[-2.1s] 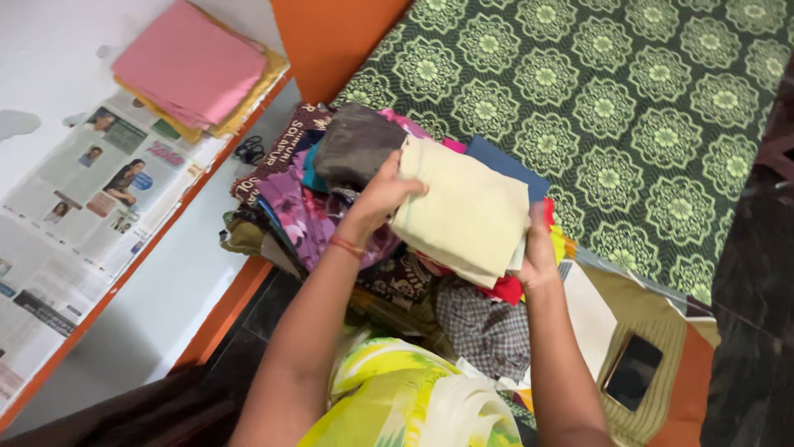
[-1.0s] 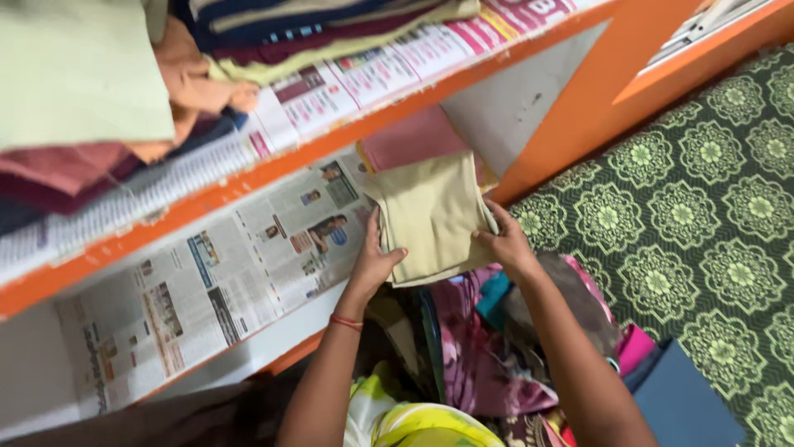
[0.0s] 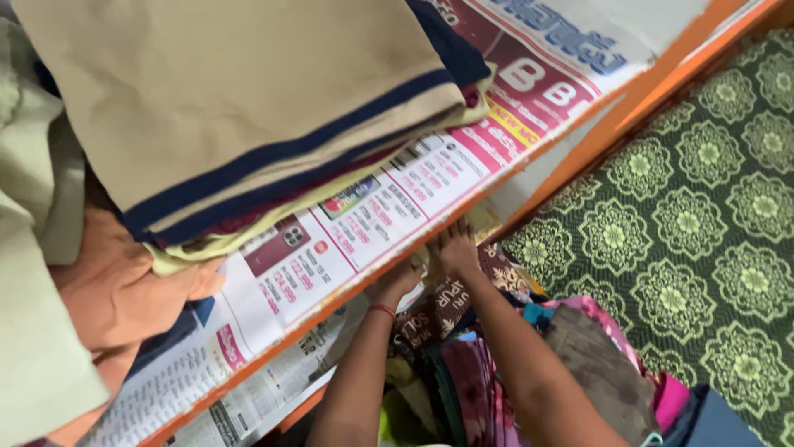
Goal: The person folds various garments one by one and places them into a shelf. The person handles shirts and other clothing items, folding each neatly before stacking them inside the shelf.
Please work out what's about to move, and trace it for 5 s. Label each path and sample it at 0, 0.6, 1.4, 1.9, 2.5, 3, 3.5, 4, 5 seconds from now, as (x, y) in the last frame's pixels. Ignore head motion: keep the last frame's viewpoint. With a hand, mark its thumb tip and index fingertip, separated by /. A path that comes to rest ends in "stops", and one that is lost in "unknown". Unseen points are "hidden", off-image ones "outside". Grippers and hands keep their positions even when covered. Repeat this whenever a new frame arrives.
cream folded cloth: (428, 255) (670, 357) stops
slate blue folded garment: (713, 422) (713, 422) outside (715, 444) (709, 446) outside (690, 443) (678, 430) (712, 439)
left hand: (425, 263)/(408, 236) (499, 317)/(500, 288) outside/(657, 446) outside outside/(649, 445) outside/(670, 426) outside/(660, 415) (627, 411)/(621, 392) outside/(767, 434)
right hand: (428, 242)/(441, 217) (526, 299)/(522, 282) outside outside outside outside outside outside outside

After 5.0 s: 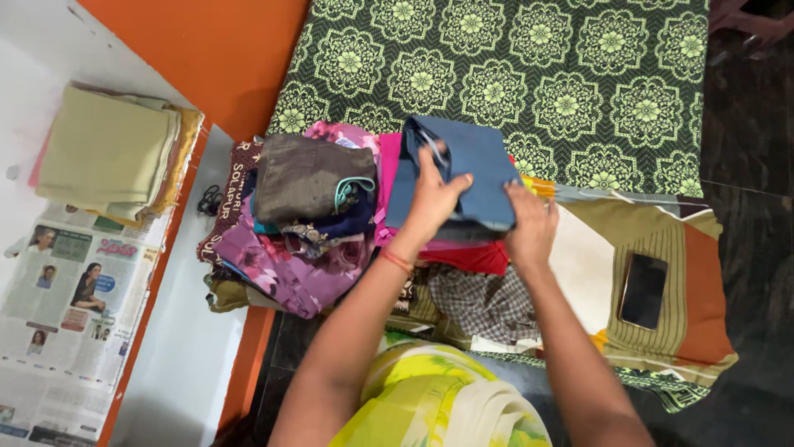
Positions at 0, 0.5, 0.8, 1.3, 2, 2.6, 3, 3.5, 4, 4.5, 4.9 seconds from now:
slate blue folded garment: (459, 174) (476, 182) (473, 179) (482, 182) (468, 191) (472, 176) (472, 185) (468, 190) (422, 207) (184, 261) (123, 250)
left hand: (471, 173)/(443, 140) (457, 168)/(424, 134) (459, 198)/(429, 196) (459, 196)/(435, 192) (419, 212)/(422, 208) (426, 214)/(425, 206) (416, 203)/(431, 208) (458, 209)/(452, 200) (395, 244)/(379, 193) (202, 295)/(169, 275) (154, 276)/(122, 272)
right hand: (522, 216)/(508, 182) (532, 196)/(513, 163) (536, 193)/(524, 159) (535, 185)/(534, 156) (491, 253)/(490, 207) (518, 181)/(513, 169) (463, 254)/(453, 210) (478, 241)/(476, 207) (464, 211)/(458, 196) (260, 234)/(251, 185) (195, 217)/(185, 185)

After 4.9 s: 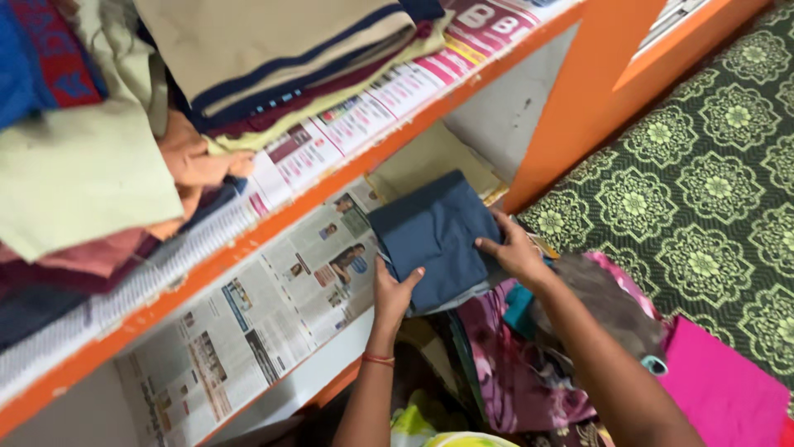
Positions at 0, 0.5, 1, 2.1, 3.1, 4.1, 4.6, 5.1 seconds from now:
slate blue folded garment: (437, 242) (445, 189) (460, 193) (419, 193) stops
magenta folded garment: (726, 391) (726, 391) (726, 391) (726, 391) (735, 376) (748, 375) (745, 384) (755, 393)
left hand: (422, 267)/(399, 246) (432, 211)/(404, 191) (436, 194)/(428, 184) (610, 361)/(619, 347) (667, 407)/(635, 373) (715, 426)/(697, 386) (677, 404)/(658, 374) (739, 433)/(730, 399)
right hand: (476, 244)/(482, 214) (465, 170)/(479, 151) (440, 188)/(450, 167) (645, 334)/(652, 318) outside (722, 446)/(731, 422) outside/(724, 422) outside/(750, 442)

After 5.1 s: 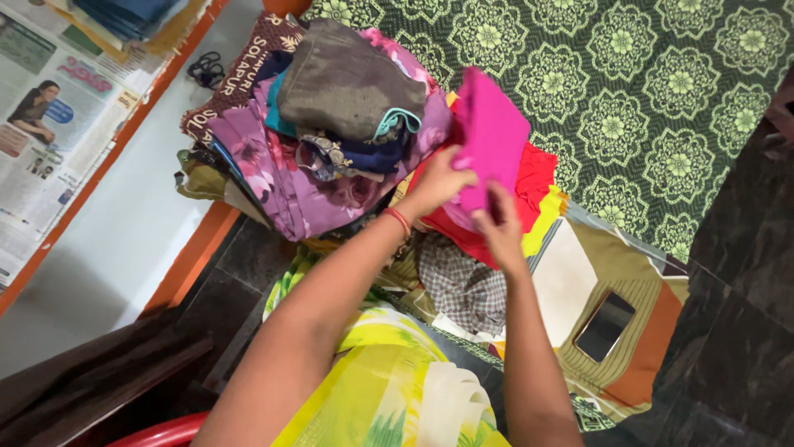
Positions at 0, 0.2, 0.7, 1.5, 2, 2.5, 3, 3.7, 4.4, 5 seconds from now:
magenta folded garment: (489, 143) (533, 144) (344, 117) outside outside outside outside stops
grey-brown folded garment: (350, 81) (350, 81) (350, 81) (350, 81) (350, 81) (350, 81) (350, 81) (323, 118) (397, 116) (337, 127)
navy embroidered garment: (354, 154) (354, 154) (354, 154) (354, 154) (354, 154) (354, 154) (354, 154) (354, 154) (354, 154) (258, 161)
left hand: (474, 177)/(473, 155) (494, 187)/(496, 143) (306, 138)/(290, 83) (122, 20)/outside (162, 26)/(159, 32) (180, 47)/(137, 26) (243, 107)/(206, 62) (291, 182)/(293, 148) (305, 180)/(271, 145) (297, 161)/(300, 169)
right hand: (476, 212)/(488, 186) (530, 200)/(526, 182) (423, 162)/(441, 109) outside outside (196, 20)/outside (223, 49)/(229, 22) (308, 189)/(314, 133) (410, 147)/(402, 118) (347, 173)/(339, 137)

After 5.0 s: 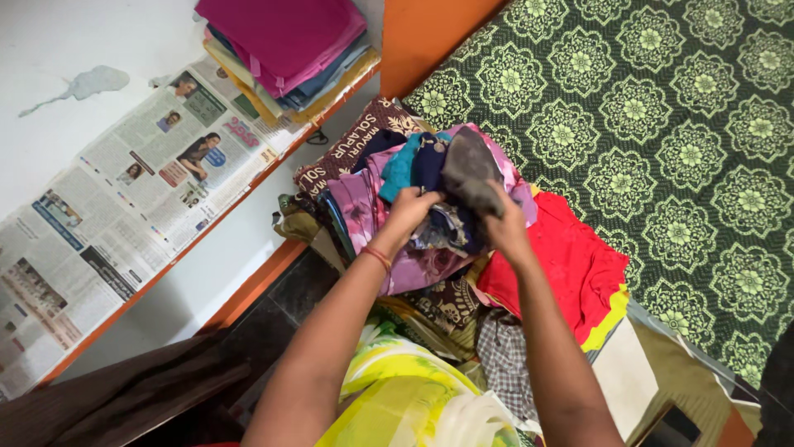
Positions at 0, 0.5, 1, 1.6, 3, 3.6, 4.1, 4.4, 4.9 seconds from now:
grey-brown folded garment: (471, 171) (549, 177) (543, 119) (348, 0) hidden outside (258, 5) stops
navy embroidered garment: (437, 192) (492, 187) (485, 139) (326, 14) hidden hidden hidden hidden hidden
left hand: (438, 198)/(435, 205) (518, 227)/(514, 201) (486, 209)/(486, 154) (274, 61)/(299, 69) (322, 40)/(312, 28) (330, 23)/(315, 10) (392, 146)/(384, 125) (405, 175)/(401, 159) (430, 230)/(426, 209)
right hand: (485, 215)/(485, 181) (531, 203)/(515, 195) (504, 166)/(508, 144) (378, 84)/(365, 47) (334, 33)/(337, 16) (343, 37)/(347, 17) (391, 124)/(390, 105) (448, 201)/(452, 187) (452, 234)/(460, 219)

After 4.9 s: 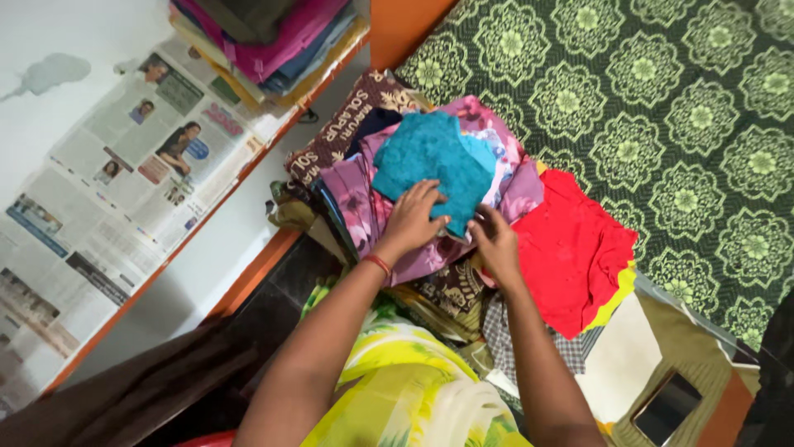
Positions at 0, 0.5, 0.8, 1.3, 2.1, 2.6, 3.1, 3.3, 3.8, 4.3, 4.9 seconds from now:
teal folded garment: (434, 168) (439, 165) (421, 155) (429, 141) (393, 173) (325, 67) (316, 36) (316, 31) (316, 10) hidden hidden
left hand: (449, 223)/(444, 201) (462, 232)/(443, 199) (447, 204)/(420, 167) (409, 179)/(407, 145) (368, 161)/(373, 125) (264, 82)/(258, 40) (291, 75)/(276, 21) (289, 67)/(280, 30) (268, 31)/outside outside outside
right hand: (472, 225)/(479, 208) (475, 187)/(488, 174) (444, 202)/(439, 183) (470, 200)/(468, 188) (403, 185)/(404, 148) (354, 66)/(341, 34) (355, 40)/outside (344, 9)/outside (313, 23)/(320, 46) outside outside

